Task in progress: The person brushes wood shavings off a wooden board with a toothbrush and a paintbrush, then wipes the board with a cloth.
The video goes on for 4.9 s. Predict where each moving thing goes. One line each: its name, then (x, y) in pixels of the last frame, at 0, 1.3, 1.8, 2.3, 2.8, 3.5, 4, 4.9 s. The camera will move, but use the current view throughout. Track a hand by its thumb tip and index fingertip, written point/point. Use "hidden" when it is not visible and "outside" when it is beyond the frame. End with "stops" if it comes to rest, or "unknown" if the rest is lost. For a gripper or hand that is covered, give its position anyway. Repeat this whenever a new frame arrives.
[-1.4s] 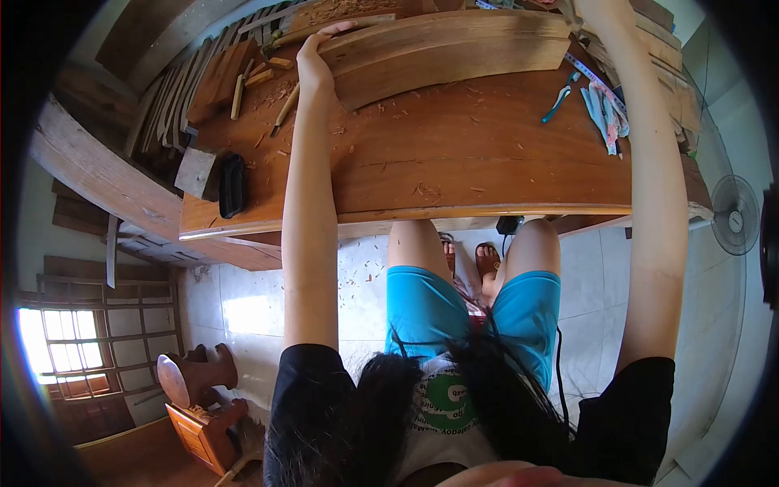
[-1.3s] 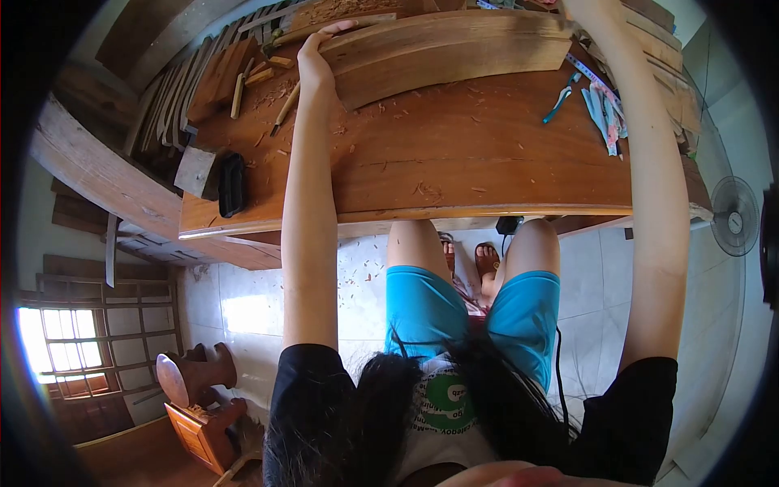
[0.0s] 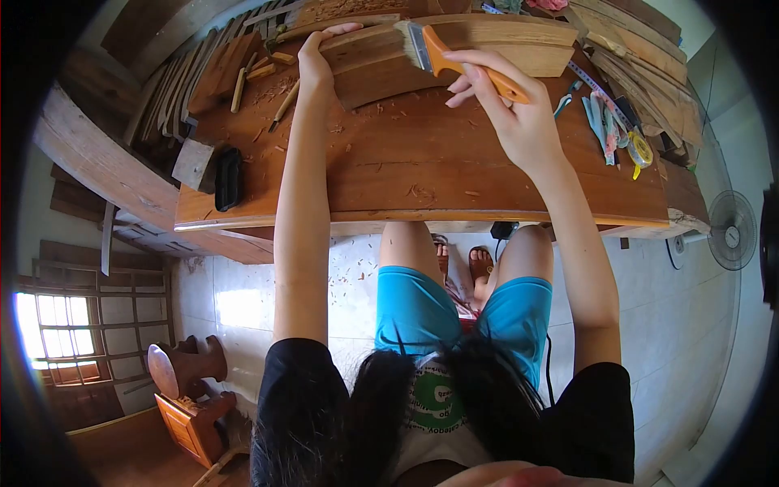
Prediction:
long wooden board: (448, 51) (450, 52) (449, 50) (446, 48) (444, 52) (455, 64) (458, 70) (449, 73)
orange-handled paintbrush: (453, 61) (512, 73) (455, 97) (597, 41) (601, 58) (596, 84) (593, 89) (575, 45)
left hand: (322, 36)/(358, 23) (355, 38)/(368, 33) (365, 50)/(369, 32) (362, 57)/(366, 32) (290, 20)/(337, 16) (333, 29)/(350, 29) (315, 39)/(331, 32) (336, 42)/(349, 36)
right hand: (475, 71)/(459, 55) (523, 95)/(512, 84) (483, 116)/(469, 104) (580, 31)/(590, 33) (573, 40)/(597, 48) (571, 83)/(591, 72) (561, 90)/(585, 77) (534, 48)/(549, 43)

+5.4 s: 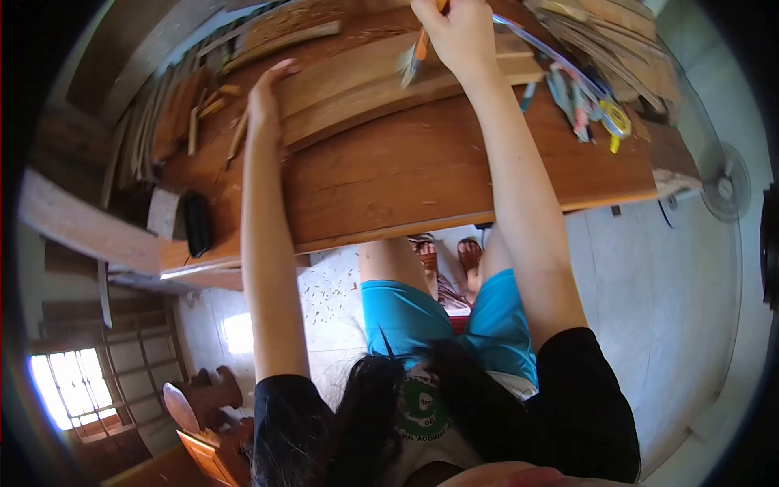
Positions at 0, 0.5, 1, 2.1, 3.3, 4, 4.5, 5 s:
long wooden board: (396, 78) (419, 67) (391, 75) (377, 87) (380, 87) (377, 89) (383, 80) (380, 86)
orange-handled paintbrush: (424, 41) (347, 53) (503, 2) (307, 77) (323, 81) (312, 80) (451, 19) (338, 75)
left hand: (276, 67)/(291, 60) (279, 65)/(292, 60) (278, 66)/(295, 60) (258, 61)/(288, 58) (251, 58)/(291, 55) (255, 59)/(293, 57) stops
right hand: outside/(423, 17) (336, 43)/(350, 59) outside (320, 56)/(319, 60) (342, 45)/(347, 54) (322, 49)/(323, 57) (437, 1)/(455, 7) (345, 29)/(345, 50)

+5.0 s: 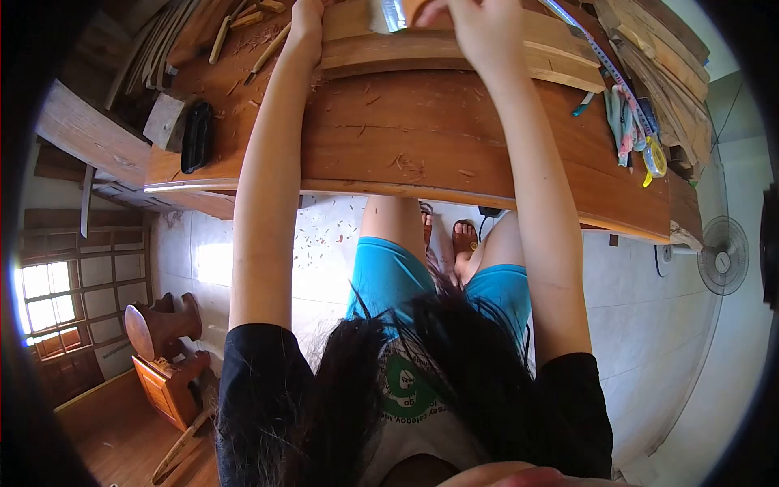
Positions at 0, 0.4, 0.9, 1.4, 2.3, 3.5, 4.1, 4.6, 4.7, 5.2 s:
long wooden board: (441, 41) (443, 35) (439, 47) (442, 38) (456, 35) (457, 36) stops
orange-handled paintbrush: (414, 10) (405, 15) (393, 22) (527, 22) (633, 49) (590, 23) (584, 28) outside outside (618, 35)
right hand: outside outside outside/(407, 4) outside (632, 22)/(637, 46) outside/(571, 3) (605, 8)/(597, 23) outside outside (612, 18)/(610, 26)

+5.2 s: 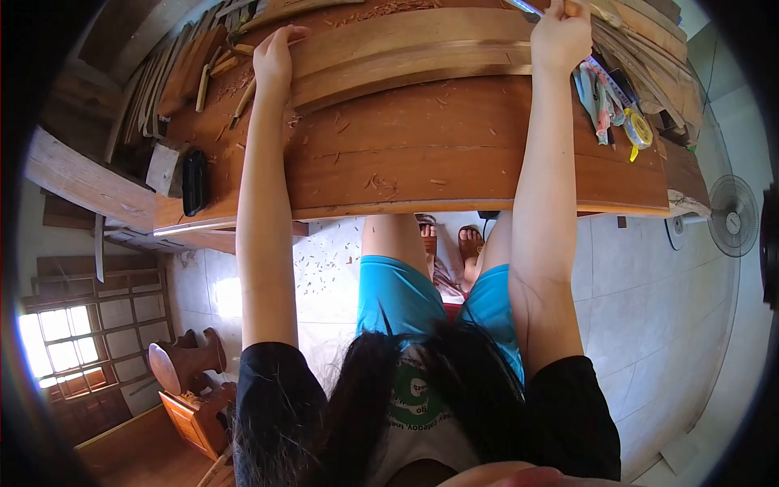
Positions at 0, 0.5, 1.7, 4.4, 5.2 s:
long wooden board: (421, 46) (421, 47) (391, 26) (382, 29) (381, 26)
orange-handled paintbrush: (570, 10) (558, 18) (581, 15) outside (472, 2)
left hand: (288, 27)/(300, 29) (305, 40)/(285, 60) (215, 59)/(232, 39) (221, 53)/(240, 42) (222, 56)/(239, 39)
right hand: outside/(560, 3) (522, 21)/(540, 10) outside/(566, 2) outside outside

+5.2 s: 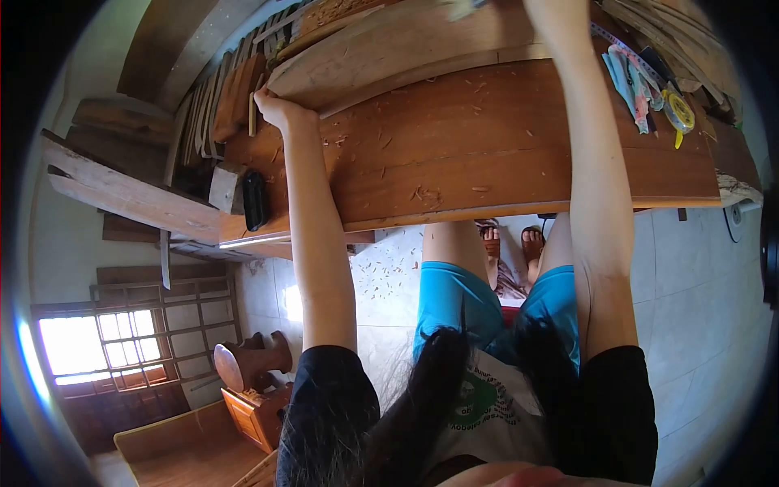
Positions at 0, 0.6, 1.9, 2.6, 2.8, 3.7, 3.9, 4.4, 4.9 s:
long wooden board: (408, 39) (424, 38) (413, 39) (385, 41) (366, 37) (325, 48) (327, 63) (325, 57) (386, 66)
orange-handled paintbrush: (477, 4) (594, 29) (572, 5) (406, 11) (413, 19) (416, 5) (396, 14) outside outside
left hand: (262, 87)/(275, 69) (260, 84)/(274, 75) (253, 82)/(276, 68) (212, 112)/(233, 77) (203, 144)/(210, 96) (230, 128)/(267, 35) (240, 83)/(266, 36) (289, 62)/(280, 26) (377, 77)/(359, 35)
right hand: outside outside outside (388, 55)/outside (384, 54)/outside (372, 59)/outside (372, 73)/(374, 18) (405, 44)/outside (460, 57)/outside

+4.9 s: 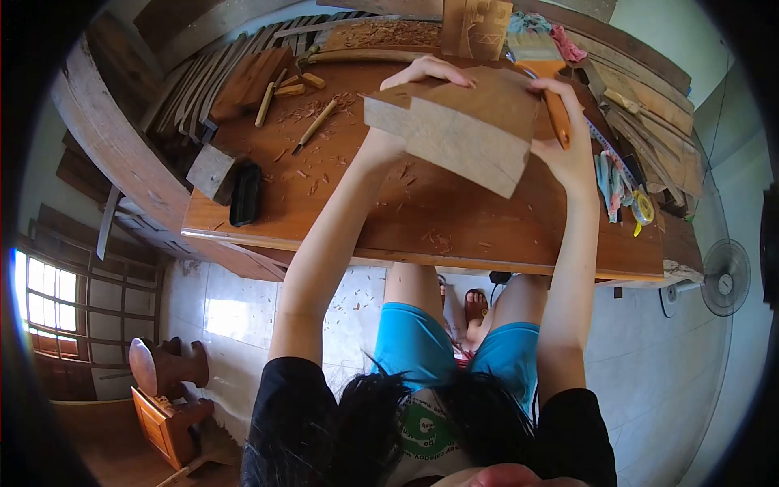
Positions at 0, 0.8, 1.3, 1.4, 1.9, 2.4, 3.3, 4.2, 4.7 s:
long wooden board: (463, 119) (484, 130) (492, 137) (490, 136) (484, 139) (482, 140) (460, 134) (400, 94) (394, 96)
orange-handled paintbrush: (550, 93) (588, 294) (462, 244) (477, 233) (658, 253) (631, 120) (548, 83) (558, 105) (551, 102)
left hand: (464, 127)/(462, 86) (477, 136)/(481, 104) (469, 133)/(479, 105) (467, 132)/(478, 103) (475, 145)/(481, 107) (475, 139)/(483, 89) (448, 128)/(464, 102) (322, 66)/(351, 34) (329, 62)/(353, 30)
right hand: (513, 135)/(535, 86) (568, 352)/(585, 336) (450, 305)/(484, 302) (464, 288)/(497, 289) (698, 303)/(679, 273) (656, 55)/(643, 80) (600, 70)/(572, 79) (585, 85)/(567, 98) (580, 80)/(562, 93)

